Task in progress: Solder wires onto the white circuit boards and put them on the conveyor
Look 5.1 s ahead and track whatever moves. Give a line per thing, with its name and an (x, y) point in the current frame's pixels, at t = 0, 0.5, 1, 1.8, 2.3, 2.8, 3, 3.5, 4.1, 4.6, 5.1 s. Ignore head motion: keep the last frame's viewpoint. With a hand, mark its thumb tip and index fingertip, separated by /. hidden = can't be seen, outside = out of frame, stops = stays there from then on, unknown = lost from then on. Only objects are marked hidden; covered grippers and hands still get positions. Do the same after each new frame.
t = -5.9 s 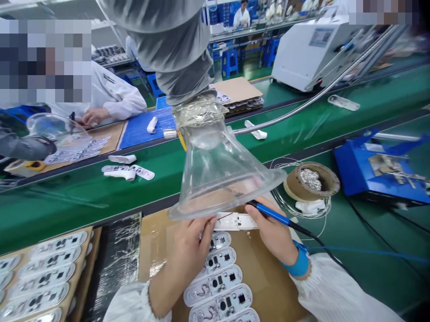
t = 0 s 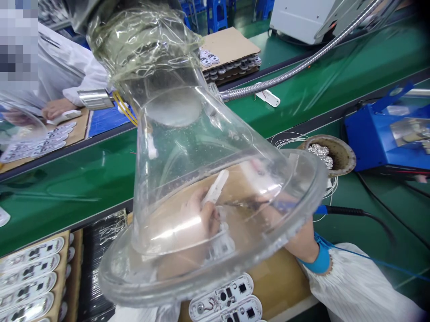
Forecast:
blue soldering iron: (306, 208) (311, 207) (311, 211) (298, 213) (300, 212) (304, 210) (301, 213) (297, 215) (303, 213) (303, 212) (297, 213)
right hand: (262, 205)/(257, 204) (269, 204)/(264, 202) (269, 207)/(264, 206) (257, 212)/(254, 211) (259, 211)/(255, 209) (264, 209)/(258, 207) (263, 211)/(257, 211) (261, 214)/(256, 215) (264, 211)/(261, 212) (264, 211)/(260, 211) (260, 213)/(257, 214)

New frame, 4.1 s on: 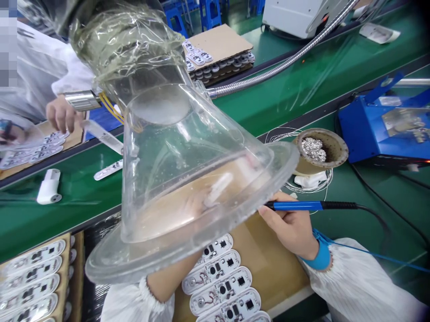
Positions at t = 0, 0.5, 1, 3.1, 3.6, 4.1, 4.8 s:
blue soldering iron: (296, 206) (296, 205) (290, 206) hidden (314, 204) (317, 208) (324, 204)
white plastic housing with wires: (218, 189) (218, 188) (217, 188) (64, 173) stops
white plastic housing with wires: (185, 132) (185, 132) (185, 132) (106, 161) (127, 172) (141, 232) (188, 200)
left hand: (219, 222)/(219, 214) (213, 213)/(217, 212) (215, 213)/(218, 212) (111, 152)/(103, 152) (133, 184)/(141, 180) (153, 212)/(163, 199) (190, 206)/(197, 203)

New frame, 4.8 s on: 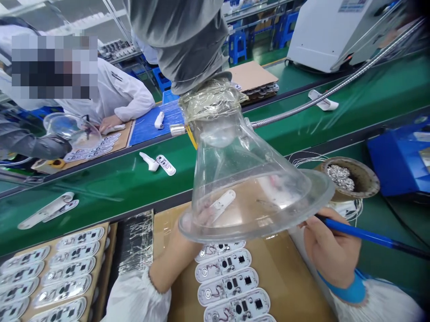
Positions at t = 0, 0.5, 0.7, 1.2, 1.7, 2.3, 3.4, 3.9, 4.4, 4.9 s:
blue soldering iron: (356, 233) (368, 232) (366, 225) (336, 235) (328, 237) (326, 237) (340, 234) (339, 237) (333, 244) (329, 243)
white plastic housing with wires: (219, 207) (221, 200) (228, 203) (243, 211) (243, 211) (243, 211) (250, 208) hidden hidden hidden
right hand: (307, 215)/(304, 212) (314, 214)/(310, 211) (317, 213)/(312, 209) (291, 230)/(286, 230) (280, 236)/(278, 234) (282, 234)/(278, 232) (293, 229)/(289, 227) (293, 233)/(289, 231) (290, 241)/(285, 239) (286, 239)/(282, 238)

